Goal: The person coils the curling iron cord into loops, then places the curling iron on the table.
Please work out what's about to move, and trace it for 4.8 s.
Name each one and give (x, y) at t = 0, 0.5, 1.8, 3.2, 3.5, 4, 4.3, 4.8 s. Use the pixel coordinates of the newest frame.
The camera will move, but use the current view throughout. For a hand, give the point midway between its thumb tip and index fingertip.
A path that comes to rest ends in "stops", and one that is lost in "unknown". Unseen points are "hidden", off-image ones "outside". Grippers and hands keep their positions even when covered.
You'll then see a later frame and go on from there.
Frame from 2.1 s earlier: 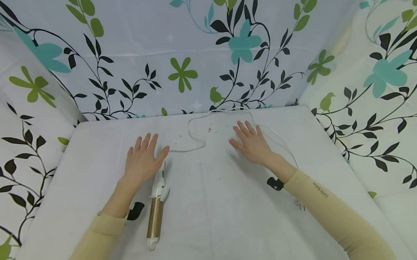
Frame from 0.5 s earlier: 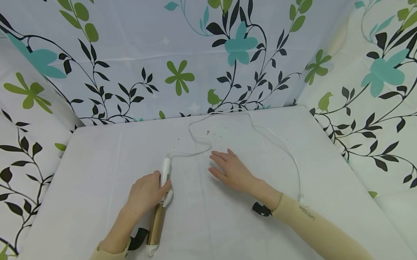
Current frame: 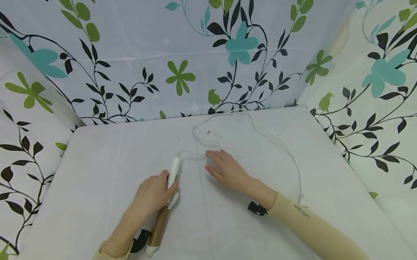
white and gold curling iron with cord: (166, 201) (169, 200) (167, 188) (170, 167) (167, 157) (171, 149) stops
left hand: (170, 183) (173, 184) (179, 181) (180, 164) (178, 154) (180, 146) (180, 147) (181, 151)
right hand: (203, 161) (206, 158) (227, 162) (239, 166) (237, 168) (233, 178) (230, 182) (218, 184)

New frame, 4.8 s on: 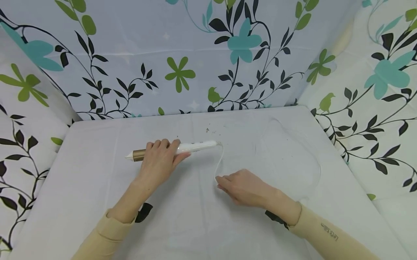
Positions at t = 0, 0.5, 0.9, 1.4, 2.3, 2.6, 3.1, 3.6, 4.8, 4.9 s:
white and gold curling iron with cord: (171, 150) (182, 162) (185, 167) (188, 168) (181, 162) (178, 161) (176, 162) (181, 167) (186, 178) (186, 178)
left hand: (180, 151) (187, 164) (188, 169) (191, 169) (187, 163) (186, 162) (182, 163) (184, 169) (190, 181) (190, 180)
right hand: (216, 185) (214, 167) (217, 160) (214, 164) (211, 183) (213, 184) (215, 182) (213, 178) (212, 171) (211, 170)

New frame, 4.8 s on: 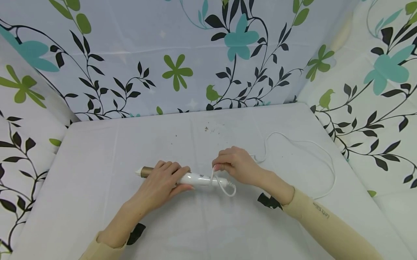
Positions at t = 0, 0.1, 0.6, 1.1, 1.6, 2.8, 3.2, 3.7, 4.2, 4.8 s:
white and gold curling iron with cord: (184, 178) (184, 178) (184, 173) (181, 167) (173, 162) (173, 168) (179, 173) (183, 179) (182, 177) (178, 169)
left hand: (189, 180) (188, 180) (188, 175) (185, 166) (181, 162) (180, 168) (184, 176) (188, 182) (187, 179) (185, 169)
right hand: (210, 170) (209, 169) (207, 170) (206, 174) (205, 182) (206, 174) (207, 170) (206, 168) (202, 163) (204, 167)

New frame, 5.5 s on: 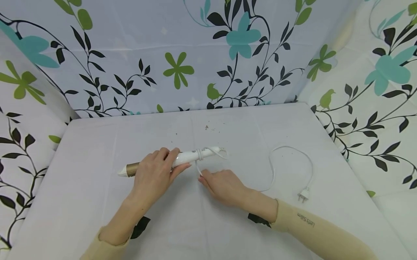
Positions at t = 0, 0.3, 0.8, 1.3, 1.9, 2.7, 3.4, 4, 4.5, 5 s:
white and gold curling iron with cord: (170, 161) (169, 161) (170, 164) (177, 175) (182, 180) (181, 170) (165, 158) (167, 163) (181, 175) (185, 180)
left hand: (180, 160) (177, 160) (177, 165) (184, 179) (189, 182) (188, 169) (174, 155) (175, 163) (186, 176) (191, 182)
right hand: (201, 181) (202, 183) (203, 179) (201, 172) (203, 170) (202, 167) (199, 175) (200, 171) (198, 167) (202, 165)

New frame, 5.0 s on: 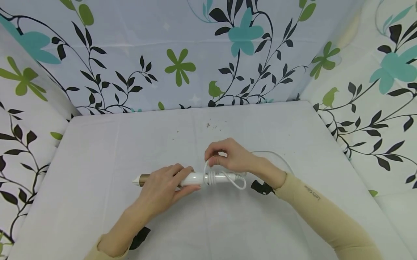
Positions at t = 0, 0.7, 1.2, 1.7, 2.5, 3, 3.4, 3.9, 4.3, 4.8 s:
white and gold curling iron with cord: (186, 178) (180, 165) (171, 158) (171, 160) (180, 173) (184, 180) (188, 186) (186, 174) (178, 166) (173, 162)
left hand: (192, 180) (186, 165) (180, 159) (178, 161) (183, 174) (186, 183) (190, 189) (186, 177) (182, 166) (178, 161)
right hand: (203, 163) (200, 166) (194, 175) (199, 178) (202, 172) (204, 167) (205, 166) (200, 167) (194, 174) (201, 179)

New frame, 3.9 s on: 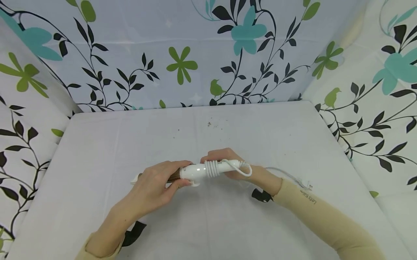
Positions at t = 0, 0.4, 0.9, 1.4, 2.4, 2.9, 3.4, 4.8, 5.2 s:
white and gold curling iron with cord: (187, 173) (179, 164) (175, 160) (172, 160) (186, 183) (187, 188) (188, 178) (173, 164) (177, 171)
left hand: (188, 176) (183, 165) (179, 160) (176, 161) (189, 185) (190, 190) (189, 181) (178, 164) (181, 172)
right hand: (201, 166) (196, 172) (202, 178) (205, 177) (205, 169) (205, 173) (200, 172) (204, 174) (204, 169)

